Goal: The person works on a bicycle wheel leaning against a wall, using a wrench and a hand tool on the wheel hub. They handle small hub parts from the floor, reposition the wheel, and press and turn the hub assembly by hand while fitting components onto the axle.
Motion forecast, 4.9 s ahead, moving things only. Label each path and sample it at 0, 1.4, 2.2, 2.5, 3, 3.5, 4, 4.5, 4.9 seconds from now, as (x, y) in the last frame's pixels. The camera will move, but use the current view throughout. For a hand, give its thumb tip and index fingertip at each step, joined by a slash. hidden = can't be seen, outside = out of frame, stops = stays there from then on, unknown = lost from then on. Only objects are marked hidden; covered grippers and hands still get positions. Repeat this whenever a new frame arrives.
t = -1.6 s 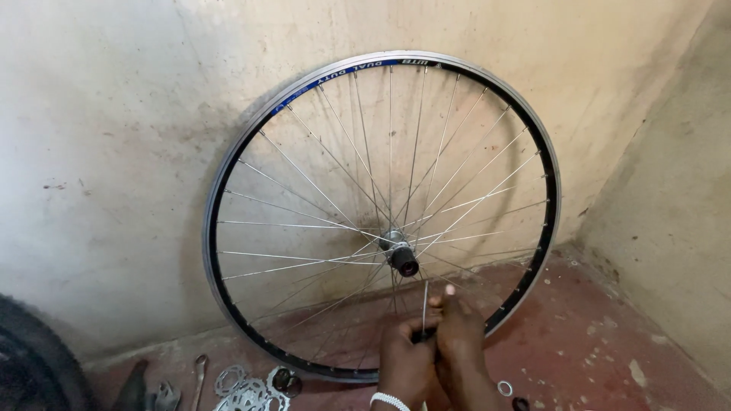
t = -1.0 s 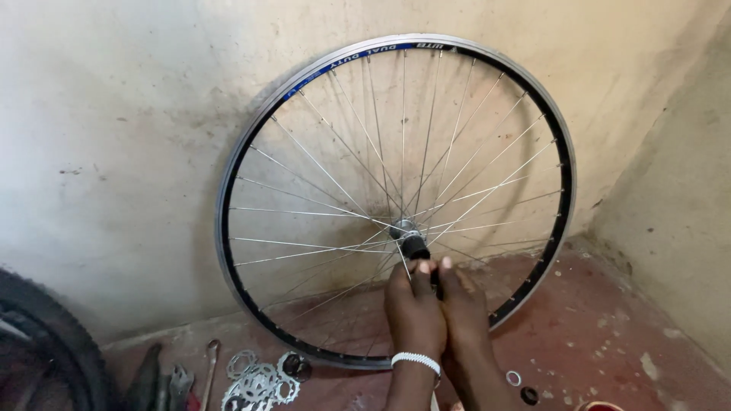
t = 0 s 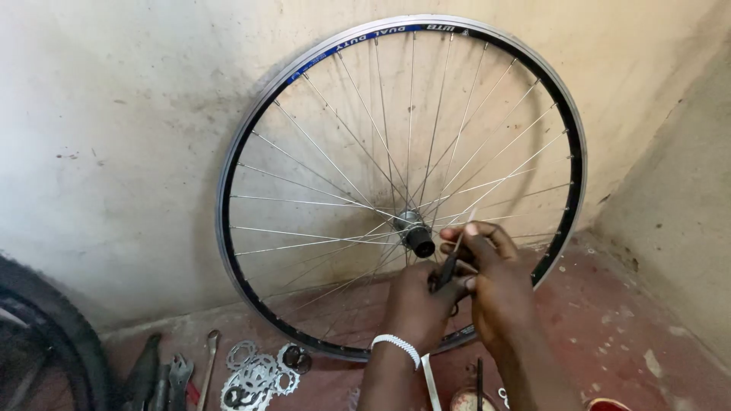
small black-handled screwdriver: (453, 257) (463, 264) (460, 262) (459, 262) (458, 262) (481, 289) (536, 385) (529, 384) (524, 353)
left hand: (464, 280)/(457, 287) (423, 254)/(420, 248) (420, 252)/(417, 245) (418, 255)/(417, 245) (422, 257)/(416, 242) (401, 289)/(400, 272) (442, 356)/(447, 363) (421, 398)/(424, 400) (319, 333)/(322, 351)
right hand: (476, 230)/(463, 232) (438, 258)/(438, 256) (435, 257)/(435, 257) (435, 256)/(437, 257) (435, 259)/(435, 255) (469, 281)/(450, 285) (521, 382)/(509, 385) (520, 386)/(518, 382) (518, 363)/(527, 357)

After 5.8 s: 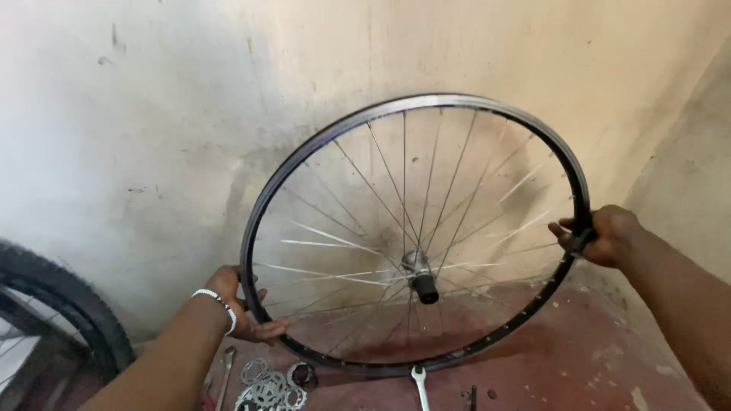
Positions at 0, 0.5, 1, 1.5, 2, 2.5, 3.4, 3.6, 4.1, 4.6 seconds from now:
bicycle wheel with black and silver rim, no tire: (416, 240) (451, 364) (447, 404) (435, 257) (430, 250) (423, 267) (414, 260) (423, 262) (423, 258) (425, 255)
small black-handled screwdriver: (580, 241) (620, 284) (681, 348) hidden hidden hidden (470, 310) (459, 329) hidden hidden
small metal hub ring: hidden hidden hidden hidden hidden hidden (459, 275) (449, 287) (437, 287) (436, 287)
left hand: (253, 280)/(259, 293) (201, 363)/(215, 346) outside (245, 302)/(250, 291) (271, 284)/(270, 271) (273, 285)/(271, 276) (272, 256)/(263, 251) (295, 246)/(281, 245) (411, 294)/(407, 281) (428, 297)/(413, 291)
right hand: (593, 223)/(566, 227) (633, 282)/(637, 307) (632, 309)/(636, 333) (598, 256)/(607, 268) (576, 260)/(585, 272) (567, 248)/(582, 256) (466, 277)/(467, 270) (454, 289)/(456, 282) (445, 292)/(448, 288) (442, 293)/(445, 293)

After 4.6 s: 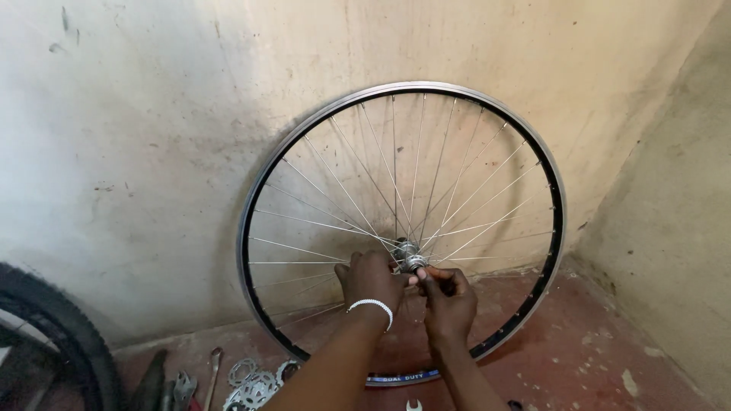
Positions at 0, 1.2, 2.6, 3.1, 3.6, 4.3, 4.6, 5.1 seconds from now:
small black-handled screwdriver: hidden hidden (424, 322) (414, 327) (426, 322) (441, 323) (440, 296) (451, 292)
silver combination wrench: (413, 406) (413, 406) (413, 406) (413, 406) outside outside (502, 358) (503, 315)
left hand: (409, 281)/(392, 275) (410, 276)/(394, 279) (424, 336)/(431, 338) (423, 329)/(413, 321) (433, 325)/(425, 319) (447, 318)/(420, 307) (431, 292)/(419, 292) (410, 269)/(419, 256)
right hand: (422, 276)/(426, 276) (421, 277)/(431, 266) (451, 346)/(431, 370) unknown

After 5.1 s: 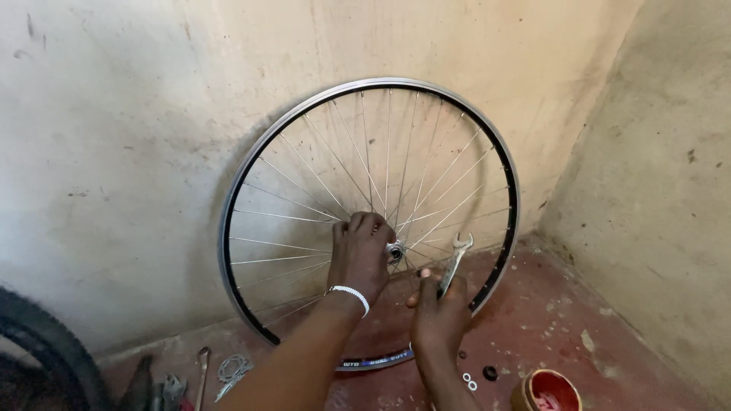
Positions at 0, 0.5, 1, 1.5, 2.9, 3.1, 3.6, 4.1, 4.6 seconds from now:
small black-handled screwdriver: (420, 274) (429, 277) (411, 225) (413, 243) (415, 233) (418, 241) (424, 249) (423, 255) (426, 258)
silver combination wrench: (445, 280) (450, 262) (455, 275) (443, 313) (451, 287) (444, 288) (456, 256) (479, 258) (443, 263)
left hand: (383, 257)/(390, 244) (411, 270)/(419, 262) (408, 239)/(416, 231) (409, 255)/(413, 245) (410, 252)/(408, 246) (412, 253)/(411, 249) (408, 256)/(414, 253) stops
right hand: (429, 273)/(428, 282) (425, 267)/(429, 275) (461, 300)/(434, 304) (453, 321)/(440, 309) (451, 307)/(430, 311) (446, 308)/(428, 313) (446, 301)/(434, 309) (459, 295)/(443, 301) (444, 298)/(433, 306)

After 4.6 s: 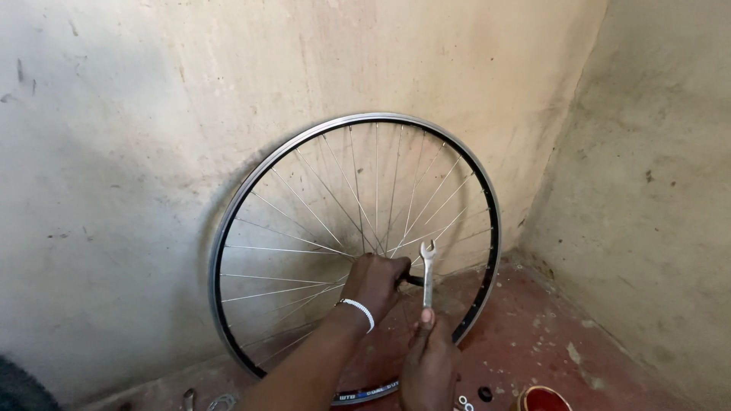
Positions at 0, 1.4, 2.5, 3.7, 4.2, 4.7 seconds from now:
small black-handled screwdriver: (410, 279) (392, 257) (396, 273) (364, 247) hidden hidden
silver combination wrench: (427, 295) (450, 308) (432, 301) hidden hidden hidden
left hand: (393, 282)/(400, 275) (390, 272)/(386, 268) (381, 277)/(390, 276) (364, 269)/(367, 263) (365, 401)/(379, 386) (372, 354)/(370, 343)
right hand: (430, 318)/(420, 326) (451, 324)/(430, 345) (433, 325)/(412, 342) unknown

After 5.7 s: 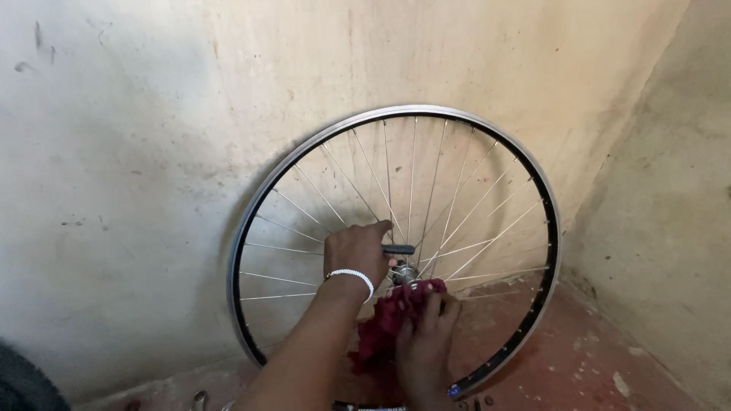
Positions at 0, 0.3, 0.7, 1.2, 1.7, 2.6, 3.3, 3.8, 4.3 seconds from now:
small black-handled screwdriver: (391, 249) (397, 247) (395, 248) (399, 248) (401, 249) (410, 263) (386, 316) (414, 337) (361, 399)
maroon cloth rag: (388, 322) (388, 325) (415, 329) (405, 322) (381, 355) (407, 361) outside outside outside
left hand: (386, 260)/(385, 228) (396, 276)/(385, 238) (393, 279)/(382, 239) (393, 273)/(385, 236) (399, 275)/(387, 233) (403, 278)/(391, 228) (396, 302)/(418, 334) (431, 353)/(422, 350) (373, 398)/(348, 409)
right hand: (411, 314)/(422, 289) (418, 304)/(427, 309) (435, 311)/(452, 309) (432, 297)/(436, 307) (402, 329)/(393, 326) (422, 331)/(431, 324) (399, 372)/(398, 348) unknown

